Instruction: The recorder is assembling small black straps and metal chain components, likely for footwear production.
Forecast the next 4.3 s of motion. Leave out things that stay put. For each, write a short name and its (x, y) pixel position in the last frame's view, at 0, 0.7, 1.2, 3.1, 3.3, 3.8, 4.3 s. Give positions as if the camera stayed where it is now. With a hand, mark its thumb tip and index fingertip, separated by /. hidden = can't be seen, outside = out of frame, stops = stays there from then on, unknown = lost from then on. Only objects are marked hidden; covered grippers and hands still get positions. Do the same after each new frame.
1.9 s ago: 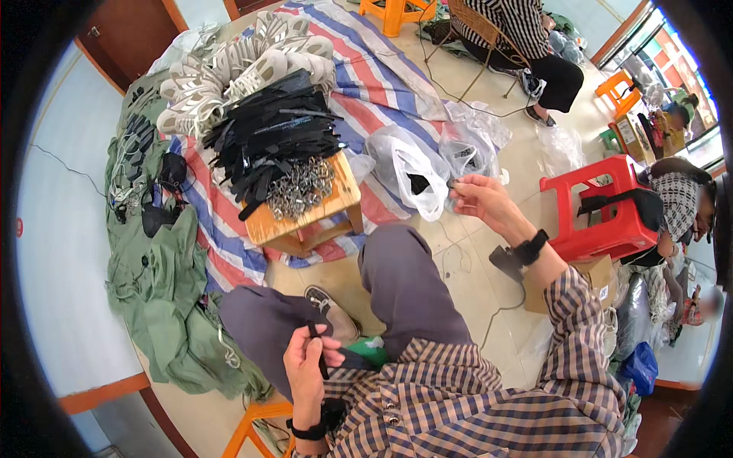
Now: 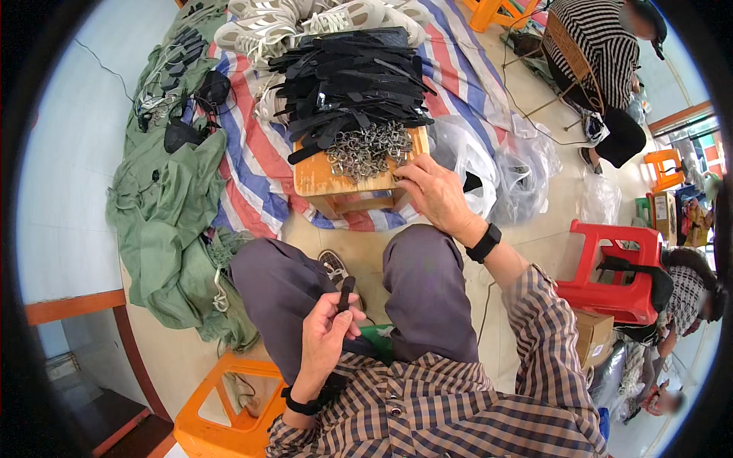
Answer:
black strap: (345, 300) (339, 307) (375, 341) (347, 332) (351, 329) (376, 339) (382, 344)
small metal buckle: (399, 176) (422, 190) (395, 344) (378, 344) (380, 338) (404, 324) (396, 336)
left hand: (348, 310)/(353, 297) (346, 318)/(352, 302) (392, 349)/(389, 340) (366, 338)/(364, 334) (368, 338)/(365, 331) (368, 343)/(379, 331) (372, 346)/(379, 343)
right hand: (404, 186)/(402, 174) (435, 190)/(426, 197) (408, 347)/(401, 345) (396, 347)/(390, 337) (391, 341)/(389, 335) (417, 322)/(407, 322) (409, 331)/(401, 332)

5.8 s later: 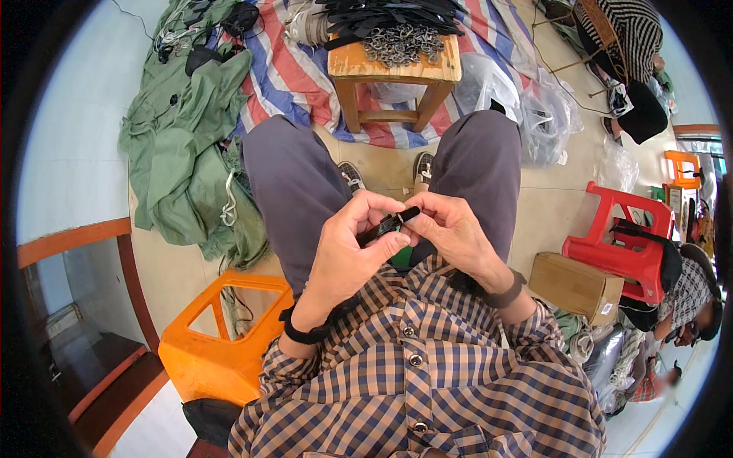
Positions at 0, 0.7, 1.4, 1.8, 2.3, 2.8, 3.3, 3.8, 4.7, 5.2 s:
black strap: (383, 228) (384, 230) (400, 240) (398, 234) (392, 238) (390, 233) (406, 221) (407, 224) (415, 194) (415, 193)
small metal buckle: (396, 221) (387, 229) (419, 233) (413, 230) (413, 230) (408, 227) (402, 218) (405, 214) (410, 206) (411, 201)
left hand: (401, 230)/(399, 211) (403, 228)/(392, 216) (429, 241)/(417, 225) (422, 232)/(411, 219) (420, 239)/(407, 223) (409, 233)/(400, 221) (395, 222)/(390, 212) (401, 208)/(407, 199) (402, 208)/(406, 204) (405, 210)/(400, 188)
right hand: (408, 215)/(401, 221) (417, 211)/(416, 220) (439, 206)/(445, 237) (438, 203)/(438, 231) (436, 203)/(439, 236) (426, 203)/(434, 237) (422, 193)/(423, 226) (413, 201)/(410, 191) (418, 182)/(419, 191) (422, 176)/(425, 180)

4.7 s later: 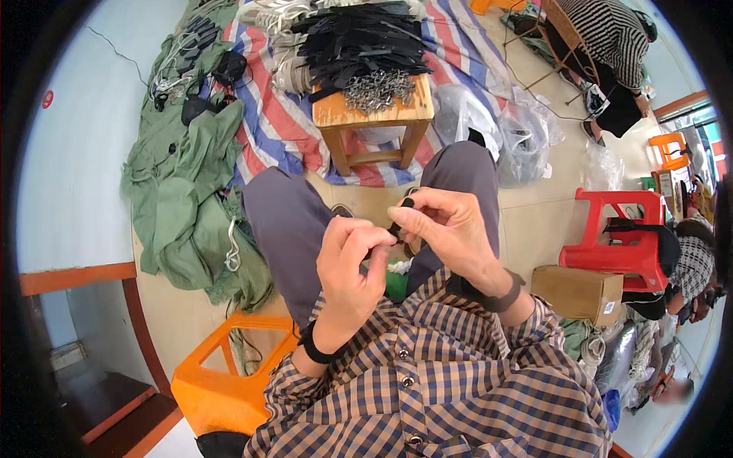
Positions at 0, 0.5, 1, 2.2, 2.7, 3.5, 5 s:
small metal buckle: (393, 237) (395, 233) (397, 227) (407, 241) (401, 238) stops
left hand: (387, 239)/(389, 235) (391, 241)/(384, 222) (399, 231)/(389, 220) (408, 243)/(397, 234) (400, 237)/(393, 233) (399, 231)/(392, 228) (399, 238)/(389, 235)
right hand: (398, 215)/(400, 223) (402, 209)/(405, 212) (402, 211)/(405, 212) (425, 204)/(411, 206) (421, 209)/(408, 208) (414, 223)/(408, 209) (415, 227)/(408, 221)

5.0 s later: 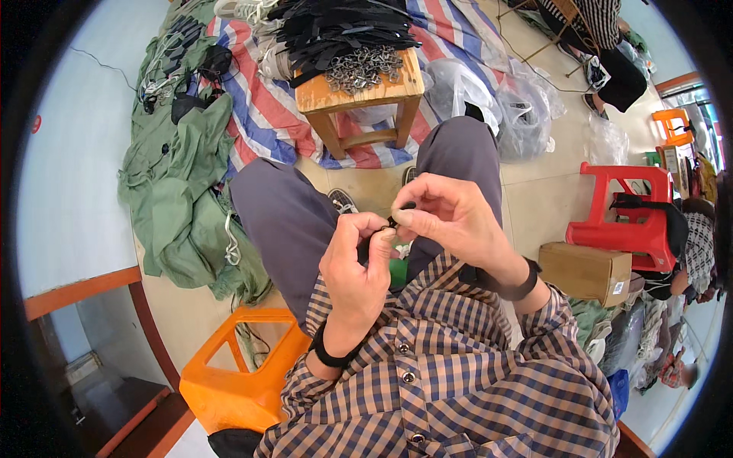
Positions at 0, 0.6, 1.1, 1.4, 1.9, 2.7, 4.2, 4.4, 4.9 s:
black strap: (386, 227) (387, 227) (370, 233) (373, 229) (388, 221) (389, 229) (389, 222) (387, 225) (388, 229)
small metal buckle: (391, 226) (390, 238) (383, 226) (382, 223) (389, 232) (385, 238) (391, 234) (388, 239) (391, 249)
right hand: (405, 215)/(398, 209) (405, 203)/(399, 201) (402, 204)/(394, 199) (401, 200)/(394, 196) (402, 200)/(396, 199) (397, 210)/(389, 206) stops

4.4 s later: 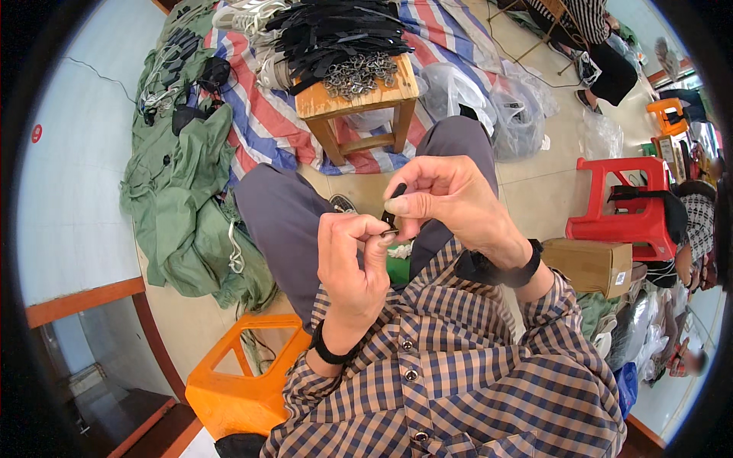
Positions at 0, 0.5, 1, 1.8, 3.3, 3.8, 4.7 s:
black strap: (388, 219) (390, 221) (386, 223) (378, 223) (371, 241) (363, 236) (360, 240)
small metal buckle: (389, 232) (393, 241) (383, 233) (377, 230) (385, 230) (376, 223) (374, 224)
left hand: (385, 227)/(373, 230) (392, 232)/(380, 232) (385, 231)/(373, 230) (378, 228)/(362, 229) (390, 239)/(375, 228) (379, 233)/(363, 222) (375, 229)/(360, 223)
right hand: (394, 204)/(390, 199) (395, 203)/(393, 201) (393, 206)/(390, 202) (390, 222)/(387, 209) (397, 219)/(385, 214) (393, 220)/(381, 213) (388, 210)/(379, 202)

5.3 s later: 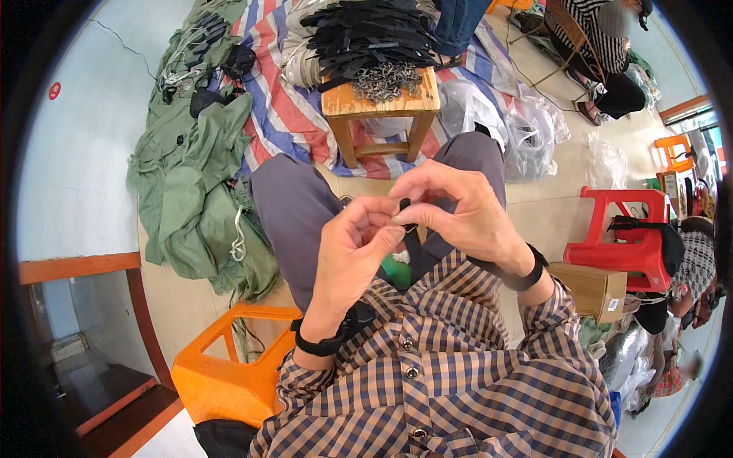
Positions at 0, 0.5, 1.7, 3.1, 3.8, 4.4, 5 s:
black strap: (411, 236) (403, 221) (382, 216) (441, 207) (474, 261) (455, 270) (458, 253)
small metal buckle: (409, 227) hidden (391, 220) (430, 201) (462, 259) (440, 269) (449, 251)
left hand: (398, 224)/(395, 208) (398, 213)/(395, 213) (364, 203)/(376, 211) (420, 190)/(419, 191) (436, 217)/(433, 241) (411, 221)/(429, 247) (440, 232)/(429, 231)
right hand: (404, 213)/(398, 193) (393, 208)/(396, 200) (398, 225)/(400, 217) (432, 211)/(433, 188) (449, 274)/(467, 243) (433, 281)/(454, 260) (446, 263)/(448, 245)

